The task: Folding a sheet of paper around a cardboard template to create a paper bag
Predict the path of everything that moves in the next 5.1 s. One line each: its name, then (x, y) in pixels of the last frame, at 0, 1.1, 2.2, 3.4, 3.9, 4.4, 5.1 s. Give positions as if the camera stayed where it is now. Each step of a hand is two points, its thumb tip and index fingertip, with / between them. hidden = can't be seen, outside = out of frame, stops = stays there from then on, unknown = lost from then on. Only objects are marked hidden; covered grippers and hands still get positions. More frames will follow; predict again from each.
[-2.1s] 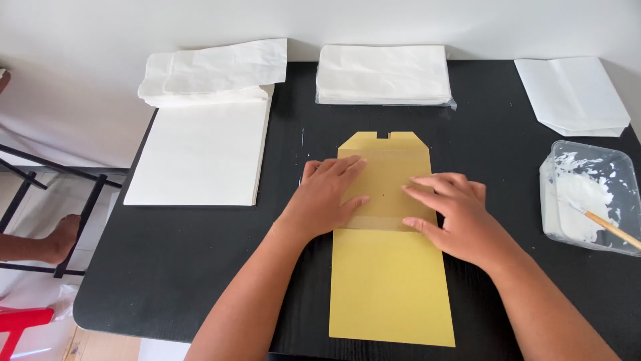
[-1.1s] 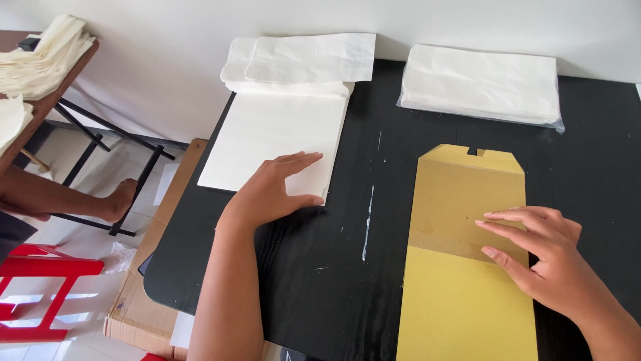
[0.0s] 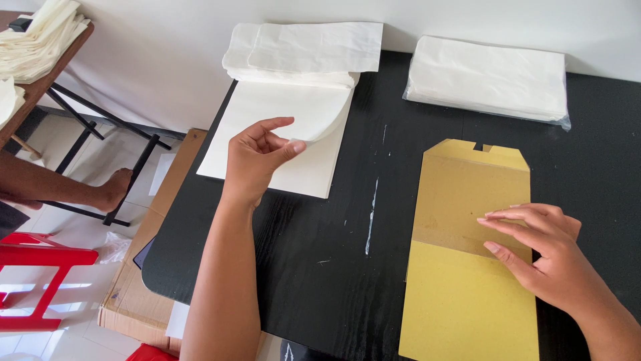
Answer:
white paper sheet: (285, 112) (290, 111) (281, 121) (281, 123) (275, 119) (239, 99) (88, 105)
bundle of creased white paper bags: (302, 52) (302, 52) (302, 52) (296, 41) (296, 44) (285, 8) (303, 45)
left hand: (302, 145)/(293, 121) (293, 129)/(280, 104) (289, 132)/(265, 96) (277, 181)/(296, 145) (274, 174)/(297, 145) (205, 170)/(199, 106) (114, 170)/(109, 138)
right hand: (491, 247)/(481, 225) (492, 247)/(485, 223) (325, 109)/(321, 110) (319, 83)/(316, 73) (323, 65)/(304, 54) (330, 10)/(311, 11) (303, 81)/(303, 55)

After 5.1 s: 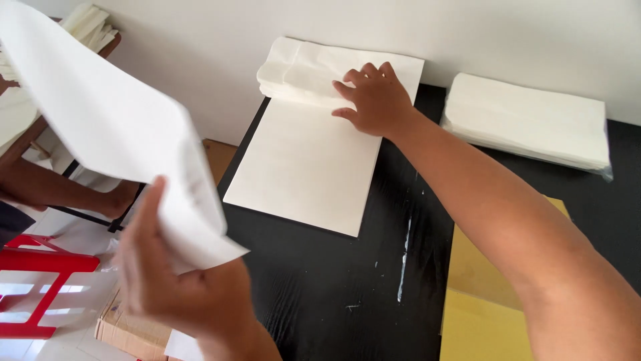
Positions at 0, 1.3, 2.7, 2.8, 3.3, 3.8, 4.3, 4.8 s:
white paper sheet: (130, 135) (556, 320) (572, 256) (565, 242) (549, 239) (578, 218) (548, 226) (538, 224)
bundle of creased white paper bags: (339, 74) (373, 88) stops
left hand: (162, 219)/(162, 185) (504, 236)/(452, 182) (444, 230)/(478, 192) (424, 233)/(474, 184) (464, 262)/(504, 233) (484, 249)/(507, 260) (602, 328)/(563, 284) (569, 300)/(609, 280)
right hand: (336, 110)/(337, 84) (622, 335)/(600, 345) outside outside outside outside outside/(601, 244) outside/(619, 242)

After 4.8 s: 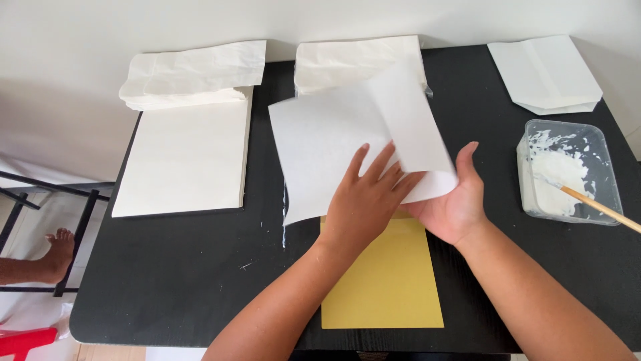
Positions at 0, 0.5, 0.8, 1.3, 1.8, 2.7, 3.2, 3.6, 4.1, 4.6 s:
yellow cardboard template: (386, 241) (386, 241) (386, 241) (423, 252) (551, 283) (397, 246) (436, 251) (402, 236) (389, 236) (390, 236)
white paper sheet: (356, 145) (341, 129) (326, 127) (301, 129) (395, 178) (327, 158) (353, 169) (312, 150) stops
left hand: (397, 198)/(413, 171) (335, 160)/(364, 136) (314, 151)/(341, 126) (309, 161)/(350, 132) (379, 212)/(410, 188) (346, 212)/(342, 165) (350, 212)/(343, 163) (349, 211)/(344, 163) (330, 186)/(335, 162) (389, 256)/(384, 195)
right hand: (478, 138)/(407, 139) (447, 145)/(419, 129) (388, 147)/(397, 131) (510, 174)/(519, 164) outside (419, 142)/(421, 134) (480, 127)/(488, 124) (447, 128)/(442, 124) (404, 151)/(404, 125) (415, 146)/(410, 129)

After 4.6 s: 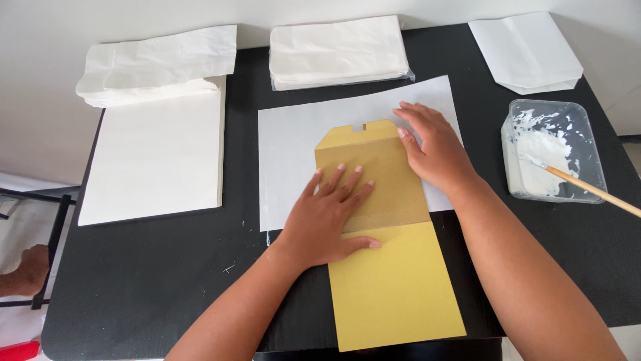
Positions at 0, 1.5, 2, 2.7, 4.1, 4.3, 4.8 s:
yellow cardboard template: (381, 227) (370, 216) stops
left hand: (380, 246)/(372, 184) (315, 181)/(321, 156) (334, 241)/(323, 171) stops
right hand: (401, 130)/(395, 113) (392, 146)/(395, 111) (378, 157)/(376, 126) (381, 150)/(379, 118) (389, 150)/(385, 116) stops

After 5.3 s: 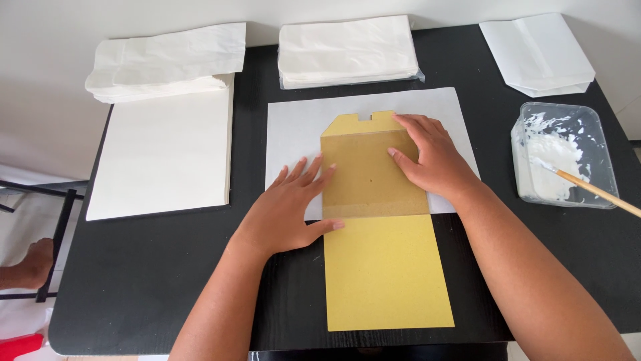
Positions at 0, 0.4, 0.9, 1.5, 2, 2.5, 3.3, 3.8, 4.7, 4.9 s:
white paper sheet: (302, 140) (302, 140) (432, 153) (433, 154) (413, 151) (385, 147) (385, 147) (382, 149) (382, 150) (377, 152)
left hand: (345, 229)/(337, 168) (372, 244)/(365, 181) (373, 245)/(365, 182) (373, 245)/(365, 181) (374, 245)/(365, 181) (374, 245)/(366, 180) (373, 243)/(366, 180) (354, 199)/(342, 142) (369, 207)/(372, 162) (371, 208)/(369, 164)
right hand: (394, 151)/(393, 118) (400, 141)/(401, 110) (439, 117)/(461, 100) (436, 125)/(454, 111) (444, 120)/(439, 116) (389, 149)/(391, 124) (374, 162)/(370, 132) (361, 169)/(367, 141) (376, 167)/(361, 123) (396, 170)/(381, 124)

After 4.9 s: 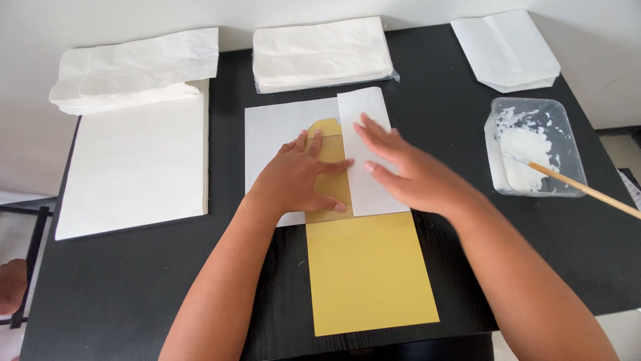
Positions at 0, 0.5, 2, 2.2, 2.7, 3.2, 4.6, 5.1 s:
left hand: (353, 209)/(349, 165) (353, 206)/(346, 167) (395, 154)/(393, 127) (392, 128)/(388, 97) (393, 200)/(403, 166) (388, 131)/(391, 107) (376, 240)/(380, 208) (376, 239)/(380, 208)
right hand: (374, 170)/(358, 125) (389, 238)/(382, 197) (389, 242)/(387, 201) (390, 242)/(387, 199) (387, 241)/(386, 203) (390, 242)/(387, 201) (384, 181)/(383, 155) (367, 119)/(373, 105)

